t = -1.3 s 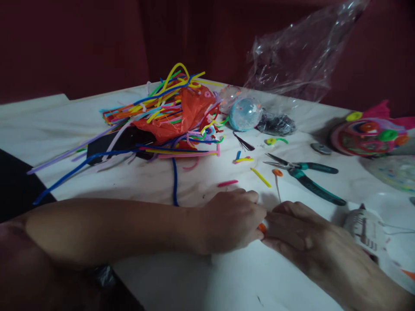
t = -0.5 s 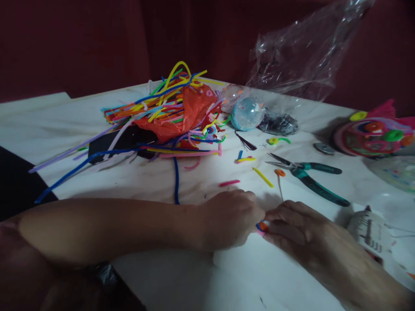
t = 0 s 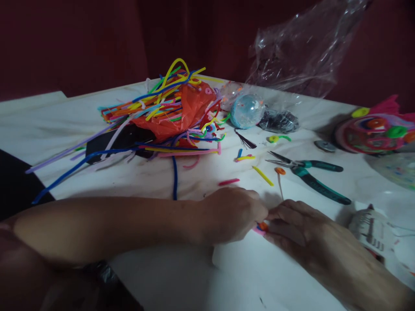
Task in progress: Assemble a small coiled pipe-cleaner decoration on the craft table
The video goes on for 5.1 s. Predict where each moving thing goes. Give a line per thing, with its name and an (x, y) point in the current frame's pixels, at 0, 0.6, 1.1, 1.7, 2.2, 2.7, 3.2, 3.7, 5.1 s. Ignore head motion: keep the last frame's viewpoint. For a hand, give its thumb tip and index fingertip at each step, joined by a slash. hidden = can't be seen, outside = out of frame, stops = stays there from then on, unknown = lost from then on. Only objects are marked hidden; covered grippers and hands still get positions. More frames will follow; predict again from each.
left hand: (254, 222)/(252, 227) (262, 228)/(256, 225) (255, 218)/(257, 222) (256, 221)/(260, 228) (261, 227)/(256, 231) (261, 231)/(252, 234) (262, 229)/(258, 229) (258, 226)/(249, 231) (248, 252)/(247, 249)
right hand: (273, 226)/(263, 230) (275, 226)/(264, 225) (276, 227)/(263, 227) (273, 227)/(268, 232) (275, 229)/(268, 231) (279, 230)/(270, 235) (275, 228)/(271, 233) (274, 230)/(265, 236) (277, 231)/(269, 234)

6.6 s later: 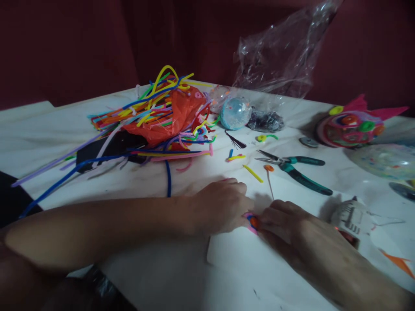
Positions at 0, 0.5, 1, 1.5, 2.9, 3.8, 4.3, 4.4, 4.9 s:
left hand: (247, 220)/(243, 216) (252, 225)/(245, 226) (255, 226)/(245, 227) (254, 225)/(244, 227) (254, 225)/(243, 227) (246, 250)/(240, 228) (243, 257)/(236, 231) (243, 258)/(237, 231) (241, 253)/(232, 230)

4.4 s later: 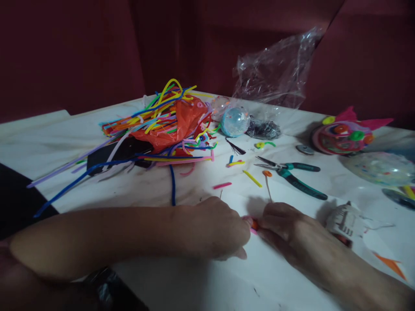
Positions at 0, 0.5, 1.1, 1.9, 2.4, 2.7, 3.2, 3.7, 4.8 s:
left hand: (244, 257)/(238, 232) (242, 253)/(233, 232) (247, 234)/(243, 231) (251, 230)/(241, 231) (258, 236)/(245, 228) (257, 236)/(246, 225) (247, 225)/(244, 226) (247, 225)/(241, 228) (249, 224)/(246, 225)
right hand: (260, 224)/(255, 235) (258, 224)/(254, 233) (275, 226)/(272, 240) unknown

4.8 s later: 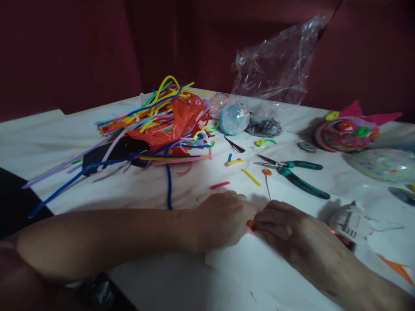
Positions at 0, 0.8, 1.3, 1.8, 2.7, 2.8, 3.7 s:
left hand: (247, 225)/(244, 226) (242, 223)/(241, 229) (238, 219)/(239, 226) (239, 218)/(240, 224) (237, 215)/(239, 222) (237, 217)/(239, 223) (242, 216)/(247, 222)

